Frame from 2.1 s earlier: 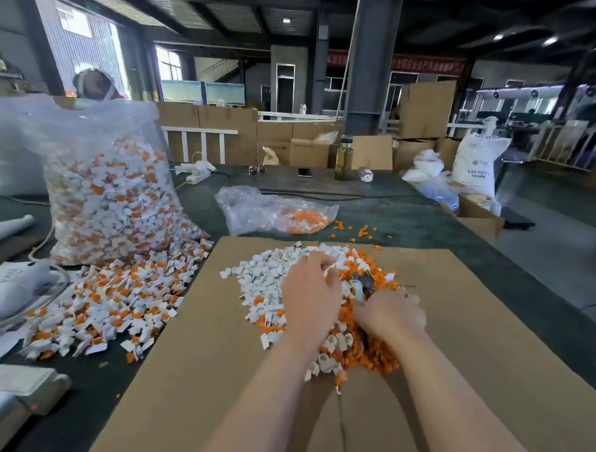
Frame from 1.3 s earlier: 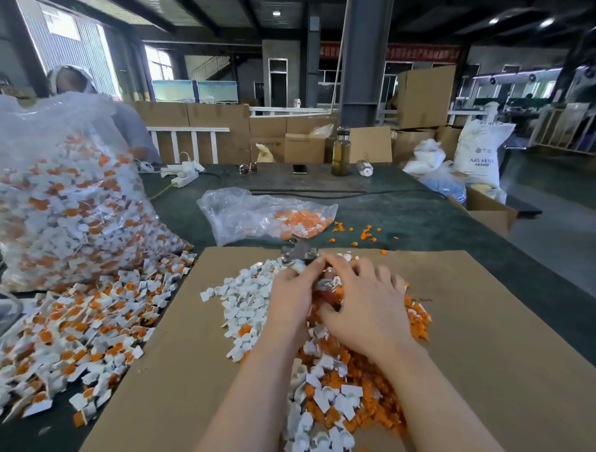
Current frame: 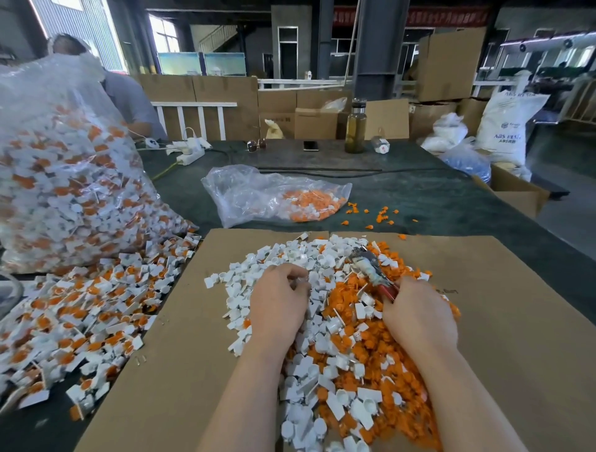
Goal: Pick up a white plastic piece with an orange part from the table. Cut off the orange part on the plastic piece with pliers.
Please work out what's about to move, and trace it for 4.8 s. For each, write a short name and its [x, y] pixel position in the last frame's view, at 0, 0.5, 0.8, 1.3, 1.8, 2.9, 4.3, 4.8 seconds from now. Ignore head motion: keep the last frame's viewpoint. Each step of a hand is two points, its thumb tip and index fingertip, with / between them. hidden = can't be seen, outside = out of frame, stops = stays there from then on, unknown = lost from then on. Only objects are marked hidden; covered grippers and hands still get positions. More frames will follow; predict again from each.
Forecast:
pliers with taped red handles: [373, 274] [373, 273] [379, 260] [384, 264] [378, 262] [365, 247] stops
white plastic piece with orange part: hidden hidden hidden hidden [293, 269] [340, 271] [351, 272] [346, 268]
left hand: [301, 276]/[306, 269] [296, 281]/[297, 277] [296, 283]/[289, 267] [294, 285]/[294, 259] [301, 268]/[308, 251] [347, 273]/[345, 268] [354, 275]/[359, 269] [350, 269]/[350, 267]
right hand: [389, 292]/[397, 295] [388, 291]/[395, 296] [381, 277]/[387, 284] [395, 283]/[399, 287] [384, 278]/[388, 275] [352, 270]/[357, 265] [357, 270]/[363, 284] [354, 269]/[353, 276]

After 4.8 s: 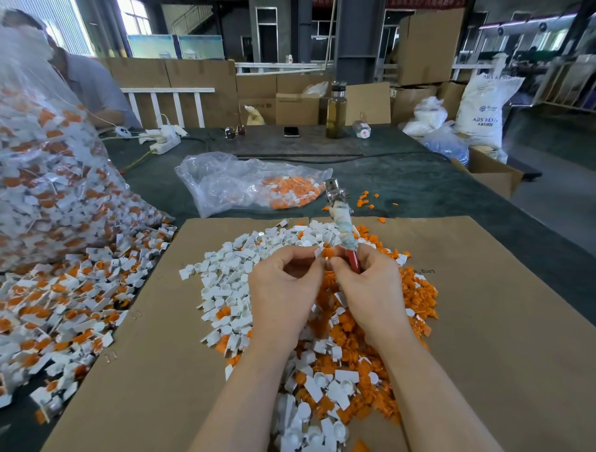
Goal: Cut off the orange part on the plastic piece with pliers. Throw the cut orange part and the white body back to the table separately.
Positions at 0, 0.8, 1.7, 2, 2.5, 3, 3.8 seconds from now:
pliers with taped red handles: [343, 226] [327, 242] [313, 262] [312, 263] [328, 249] [333, 247] [359, 242]
white plastic piece with orange part: [322, 253] [286, 239] [271, 233] [268, 233] hidden hidden [145, 267]
left hand: [326, 253]/[326, 251] [288, 242]/[284, 240] [277, 237]/[275, 233] [274, 237]/[272, 233] [214, 246]/[211, 239] [260, 279]/[258, 276] [143, 268]/[150, 263]
right hand: [331, 253]/[330, 261] [324, 271]/[327, 258] [326, 288]/[314, 278] [325, 288]/[321, 283] [339, 275]/[338, 272] [341, 272]/[341, 256] [365, 265]/[372, 272]

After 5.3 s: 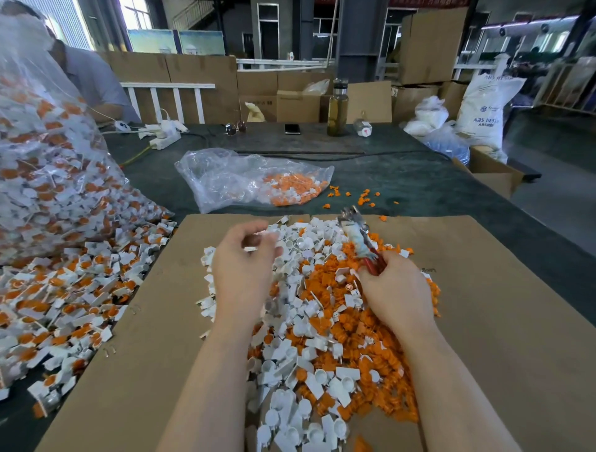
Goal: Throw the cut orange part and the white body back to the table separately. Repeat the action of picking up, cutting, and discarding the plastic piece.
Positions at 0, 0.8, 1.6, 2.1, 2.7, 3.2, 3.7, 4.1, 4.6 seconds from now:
pliers with taped red handles: [360, 243] [310, 268] [357, 227] [356, 227] [355, 227] [349, 229] [338, 232] [335, 243] [321, 260]
white plastic piece with orange part: [264, 234] [272, 246] [321, 253] [325, 248] [331, 245] [332, 248] [323, 247] [284, 232] [281, 229]
left hand: [269, 231]/[269, 223] [268, 245]/[273, 236] [325, 255]/[321, 254] [328, 254]/[325, 251] [336, 251]/[332, 245] [337, 251]/[334, 245] [326, 245]/[321, 246] [286, 235]/[285, 234] [283, 235]/[282, 233]
right hand: [363, 260]/[368, 274] [322, 282]/[323, 265] [339, 250]/[342, 246] [339, 248]/[342, 245] [339, 250]/[348, 245] [338, 253]/[346, 246] [333, 258]/[331, 241] [332, 275]/[335, 257] [326, 290]/[320, 276]

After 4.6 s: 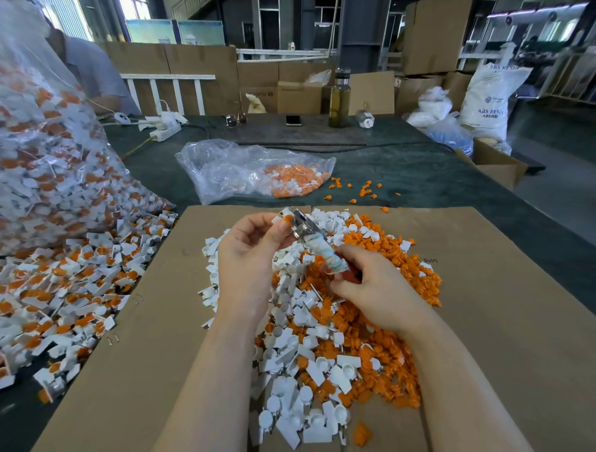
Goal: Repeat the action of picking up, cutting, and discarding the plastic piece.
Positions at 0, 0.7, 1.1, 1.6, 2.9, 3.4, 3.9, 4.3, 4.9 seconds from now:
pliers with taped red handles: [322, 249] [318, 252] [350, 234] [335, 246] [342, 229] [347, 221] [361, 213] [362, 212] [355, 218]
white plastic piece with orange part: [282, 218] [272, 214] [154, 254] hidden hidden hidden hidden hidden hidden
white plastic piece with orange part: hidden hidden hidden hidden [298, 238] [317, 244] [317, 242] [308, 234] [329, 235]
left hand: [285, 224]/[283, 222] [270, 222]/[266, 218] [156, 256]/[160, 253] [187, 239]/[178, 233] [304, 238]/[305, 232] [327, 244]/[329, 238] [329, 244]/[330, 239] [313, 238]/[309, 237] [327, 239]/[327, 237]
right hand: [328, 279]/[322, 265] [331, 277]/[324, 271] [354, 256]/[358, 258] [341, 264]/[350, 270] [336, 249]/[342, 244] [336, 246]/[335, 248] [339, 238]/[340, 240] [340, 234]/[340, 235] [339, 238]/[348, 233]

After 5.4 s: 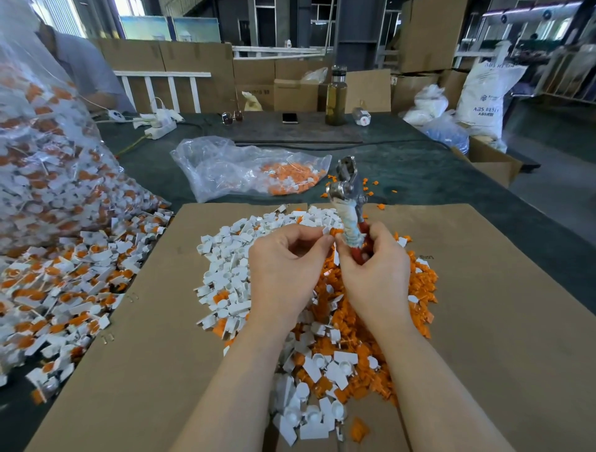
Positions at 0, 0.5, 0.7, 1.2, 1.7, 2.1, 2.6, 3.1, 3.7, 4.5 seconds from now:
pliers with taped red handles: [348, 214] [339, 214] [339, 212] [323, 236] [315, 244] [315, 243] [313, 246] [331, 235] [325, 244] [317, 247]
white plastic piece with orange part: [329, 231] [324, 233] [318, 231] [283, 215] [275, 214] [276, 214] [275, 214] [178, 231] hidden hidden
left hand: [330, 235]/[331, 229] [325, 235]/[325, 230] [320, 228]/[315, 228] [286, 219]/[284, 218] [277, 220]/[276, 216] [280, 221]/[279, 217] [278, 221]/[278, 218] [181, 233]/[186, 232] [152, 248]/[144, 242] [216, 268]/[210, 282]
right hand: [334, 238]/[346, 231] [331, 240]/[334, 228] [329, 243]/[328, 229] [323, 269]/[322, 256] [318, 278]/[314, 264] [318, 277]/[314, 263] [321, 276]/[311, 272] [335, 261]/[335, 265] [330, 261]/[340, 268] [324, 267]/[333, 266]

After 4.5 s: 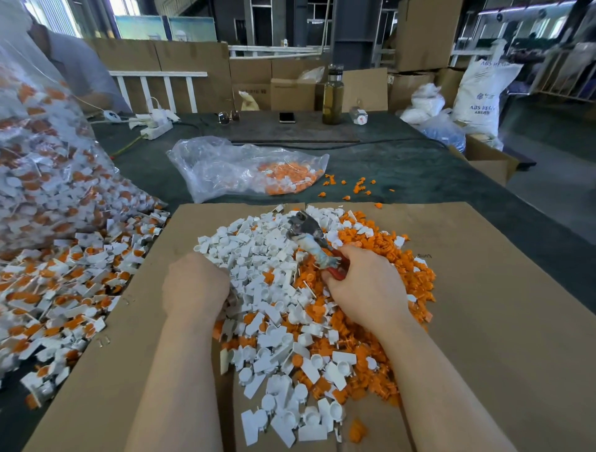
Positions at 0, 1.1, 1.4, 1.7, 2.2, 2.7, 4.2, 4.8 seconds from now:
pliers with taped red handles: [315, 247] [347, 213] [351, 211] [353, 209] [348, 210] [337, 214] [316, 248] [341, 231]
white plastic piece with orange part: hidden [304, 240] [312, 237] [318, 237] [324, 233] [318, 232] [280, 221] [149, 254]
left hand: [213, 269]/[208, 282] [318, 247]/[301, 236] [322, 242]/[313, 240] [328, 243]/[318, 242] [331, 243]/[321, 241] [322, 233]/[315, 239] [282, 224]/[285, 226] [151, 256]/[153, 250]
right hand: [322, 267]/[331, 266] [326, 237]/[329, 229] [331, 233]/[337, 229] [334, 230]/[340, 227] [333, 235]/[340, 229] [330, 242]/[330, 234] [327, 279]/[318, 278] [338, 252]/[344, 259]

